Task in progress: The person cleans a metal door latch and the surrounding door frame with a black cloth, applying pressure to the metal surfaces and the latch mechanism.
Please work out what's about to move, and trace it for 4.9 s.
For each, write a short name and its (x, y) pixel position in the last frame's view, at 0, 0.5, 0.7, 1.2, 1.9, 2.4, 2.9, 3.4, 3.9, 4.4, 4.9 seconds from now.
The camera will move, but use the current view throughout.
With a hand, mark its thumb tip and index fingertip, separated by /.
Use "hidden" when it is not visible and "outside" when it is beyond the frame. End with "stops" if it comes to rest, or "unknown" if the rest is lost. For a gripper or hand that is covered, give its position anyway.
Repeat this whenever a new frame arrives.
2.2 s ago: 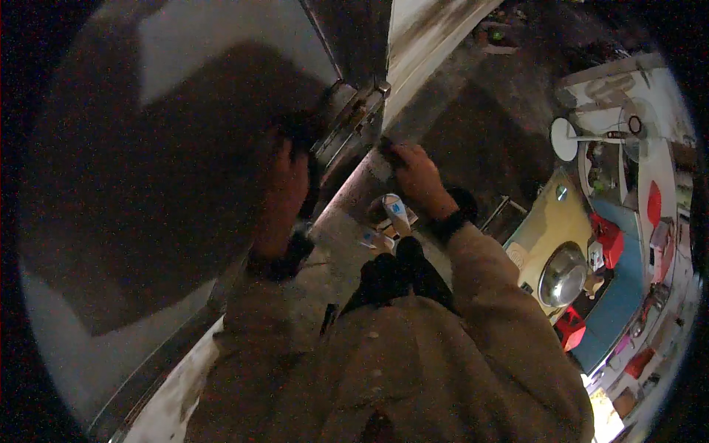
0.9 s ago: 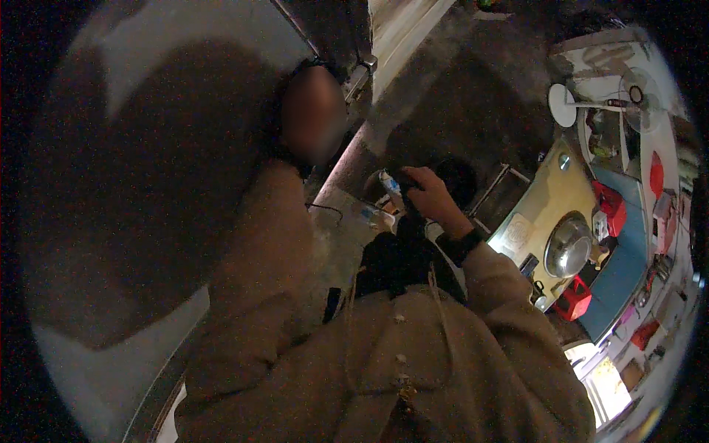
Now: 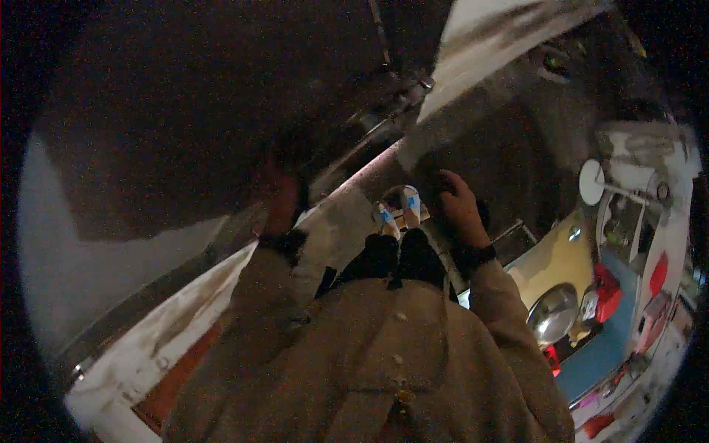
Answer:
black cloth: (290, 148) (332, 124) (282, 171) (235, 222) (280, 196) (243, 183) (249, 183) (343, 113) (408, 91) (411, 93) outside
steel wool scrubber: (440, 186) (420, 171) (404, 168) (391, 165) (313, 151) (337, 143) (350, 132) (393, 129) (444, 140) (424, 172) (423, 173)
left hand: (310, 157)/(308, 140) (339, 154)/(334, 133) (299, 184)/(291, 164) (254, 225)/(245, 216) (281, 200)/(264, 203) (251, 182)/(241, 186) (256, 173)/(252, 175) (361, 109)/(353, 107) (416, 76)/(412, 77) (397, 79)/(398, 73) outside
right hand: (446, 193)/(443, 172) (425, 182)/(418, 166) (407, 178)/(398, 163) (406, 164)/(394, 152) (322, 150)/(306, 142) (337, 140)/(320, 134) (352, 126)/(336, 120) (395, 127)/(385, 116) (451, 141)/(448, 126) (425, 183)/(426, 165) (415, 181)/(416, 163)

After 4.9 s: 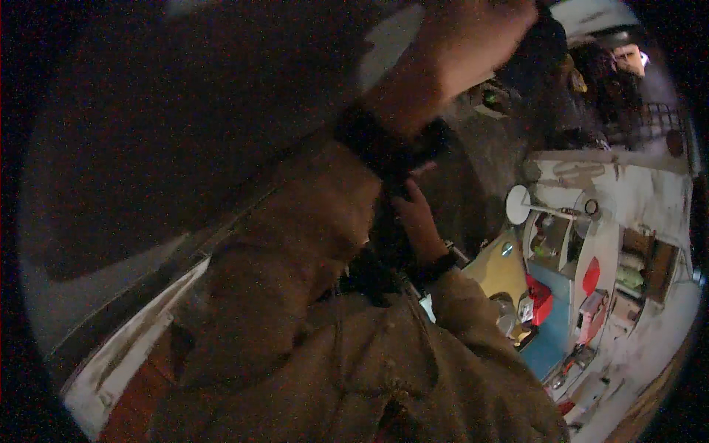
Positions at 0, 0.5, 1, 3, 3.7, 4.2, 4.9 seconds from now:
black cloth: (536, 47) (331, 141) (344, 124) hidden (275, 291) (292, 271) (321, 260)
steel wool scrubber: (399, 193) (403, 216) (415, 230) (375, 254) (378, 291) (354, 282) hidden
left hand: (516, 9)/outside (331, 130)/(324, 94) (328, 146)/(342, 125) unknown
right hand: (392, 199)/(392, 183) (403, 224)/(406, 208) (417, 236)/(419, 221) (375, 259)/(379, 250) (382, 296)/(382, 285) (357, 283)/(359, 279) (350, 254)/(347, 256)

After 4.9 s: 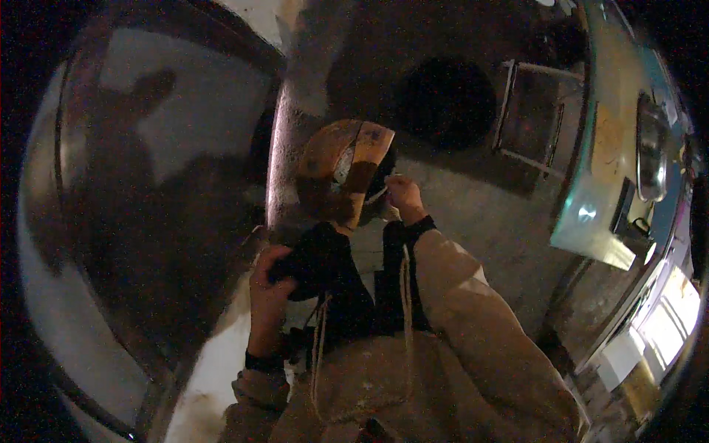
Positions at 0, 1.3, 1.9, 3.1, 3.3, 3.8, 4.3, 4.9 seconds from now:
black cloth: (312, 259) (478, 341) (563, 313) (543, 355) (508, 372) (353, 430) (274, 293) (314, 116)
small wooden stool: (347, 172) (478, 272) (531, 267) (570, 271) stops
left hand: (292, 283)/(289, 251) (466, 354)/(476, 330) (561, 318)/(567, 302) (543, 366)/(540, 347) (505, 385)/(496, 367) outside/(317, 416) (260, 339)/(230, 280) (260, 137)/(249, 89)
right hand: (389, 178)/(389, 184) (504, 276)/(489, 272) (549, 274)/(534, 274) (548, 285)/(547, 279) (524, 313)/(521, 304) (397, 363)/(376, 352) (317, 316)/(279, 271) (355, 77)/(347, 58)

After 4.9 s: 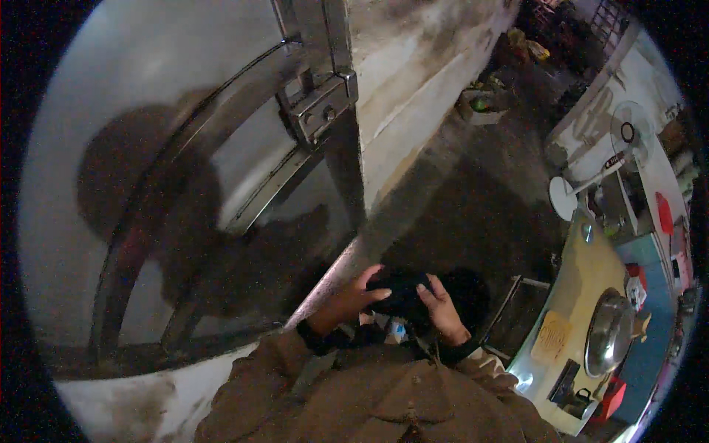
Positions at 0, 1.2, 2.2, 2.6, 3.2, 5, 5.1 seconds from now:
black cloth: (399, 292) (454, 294) (447, 290) (437, 319) (431, 313) (418, 321) (430, 319)
left hand: (387, 292)/(382, 271) (472, 270)/(471, 272) (444, 284)/(441, 276) (450, 299)/(448, 295) (434, 294)/(430, 294) (422, 308)/(426, 303) (431, 302)/(427, 303)
right hand: (416, 288)/(414, 276) (452, 309)/(440, 308) (462, 316)/(463, 319) (448, 315)/(451, 314) (441, 309)/(443, 306) stops

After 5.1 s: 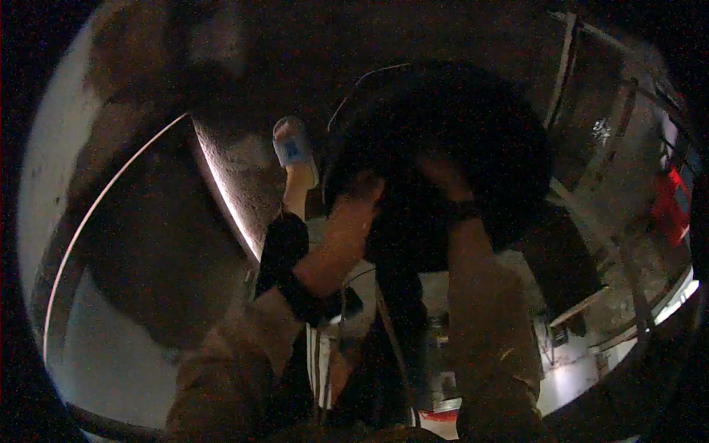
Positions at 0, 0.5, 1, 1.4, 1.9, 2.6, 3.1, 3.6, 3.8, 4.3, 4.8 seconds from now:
black cloth: (405, 199) (442, 236) (444, 214) (439, 231) (415, 197) (458, 362) (442, 263) (418, 230) (392, 214) (327, 150) (294, 208)
left hand: (379, 189)/(379, 176) (436, 199)/(456, 181) (443, 229)/(451, 214) (442, 269)/(435, 261) (400, 236)/(396, 218) (472, 357)/(474, 356) (441, 307)/(424, 287) (393, 254)/(388, 224) (383, 255)/(374, 216) (357, 209)/(322, 164) (306, 255)/(276, 209)
right hand: (421, 154)/(423, 137) (492, 276)/(477, 259) (468, 176)/(477, 139) (464, 198)/(460, 163) (425, 173)/(437, 159) (494, 334)/(497, 285) (460, 245)/(462, 228) (425, 206)/(430, 200) (428, 184)/(425, 171) (390, 142)/(396, 132) (390, 138)/(396, 129)

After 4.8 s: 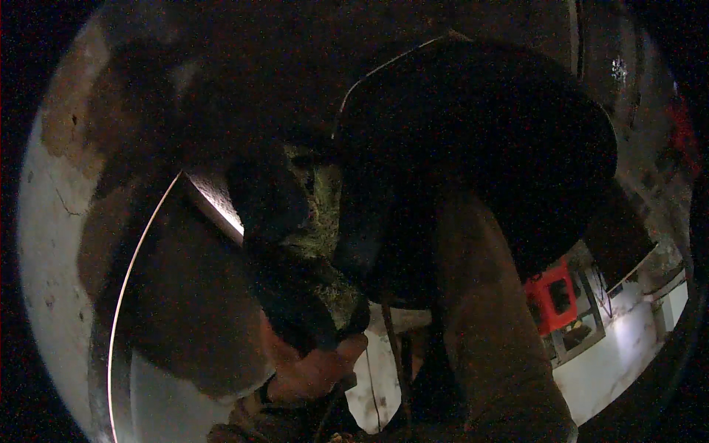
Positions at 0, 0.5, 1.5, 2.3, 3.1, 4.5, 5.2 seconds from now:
black cloth: (305, 244) (228, 209) (270, 250) (305, 403) outside outside outside
steel wool scrubber: hidden (456, 106) (501, 136) hidden outside outside hidden
left hand: (339, 312)/(277, 249) (268, 292)/(248, 216) (310, 291)/(293, 253) (342, 438)/(302, 383) outside outside outside
right hand: (408, 119)/(411, 107) (448, 107)/(449, 86) (485, 134)/(497, 107) (495, 165)/(491, 113) outside outside unknown

